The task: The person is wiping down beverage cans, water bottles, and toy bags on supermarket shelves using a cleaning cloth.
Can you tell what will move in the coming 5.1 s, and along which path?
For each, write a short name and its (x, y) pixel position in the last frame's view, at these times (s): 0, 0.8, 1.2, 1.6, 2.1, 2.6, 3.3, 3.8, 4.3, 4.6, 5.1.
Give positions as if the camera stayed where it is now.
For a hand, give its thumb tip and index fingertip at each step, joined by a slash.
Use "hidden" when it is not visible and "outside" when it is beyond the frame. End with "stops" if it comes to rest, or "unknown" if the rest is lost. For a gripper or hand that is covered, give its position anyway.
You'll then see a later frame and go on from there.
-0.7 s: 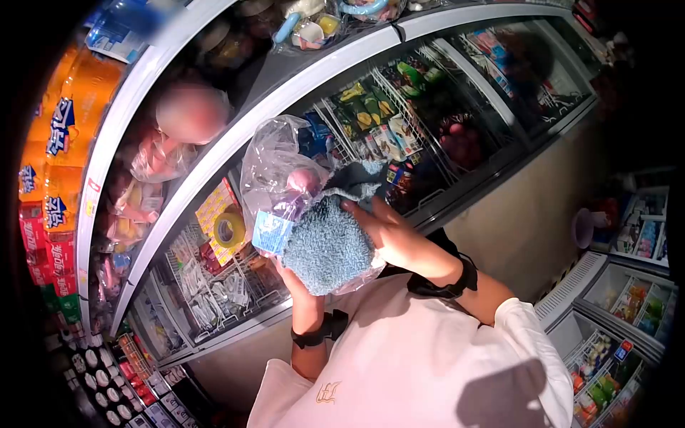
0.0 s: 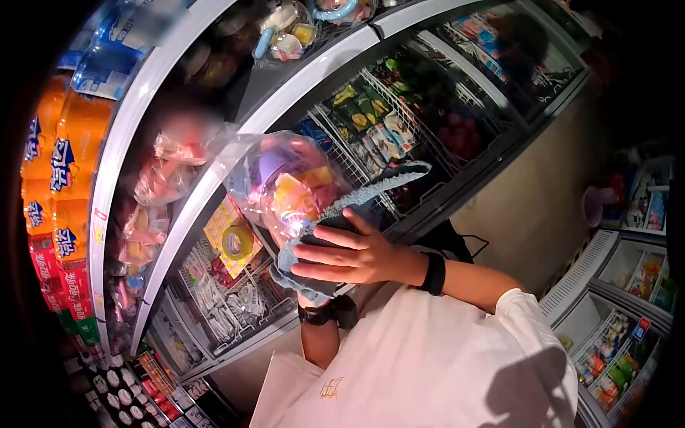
clear plastic bag with colorful purple-lidded toy: (293, 195) (307, 180) (300, 187) (331, 225) (355, 261) (364, 280) (364, 313) (373, 283) (340, 250) (278, 172) (226, 76)
blue-gray cleaning cloth: (326, 238) (349, 218) (377, 180) (396, 213) (400, 184) (398, 254) (393, 287) (387, 239) (421, 212) (427, 211) (463, 204)
left hand: (281, 246)/(313, 222) (343, 239)/(292, 210) (294, 234)/(304, 200) (298, 250)/(299, 224) (323, 240)/(340, 226) (325, 276)/(337, 254) (334, 289)/(343, 260) (343, 310)/(349, 249) (315, 258)/(332, 252) (253, 202)/(278, 183) (200, 90)/(204, 74)
right hand: (321, 267)/(297, 267) (342, 220)/(342, 194) (356, 200)/(357, 161) (418, 200)/(372, 174) (406, 199)/(346, 153) (382, 258)/(356, 230) (358, 289)/(328, 264) (367, 229)/(351, 235) (399, 209)/(389, 194) (422, 203)/(411, 185) (447, 201)/(446, 170)

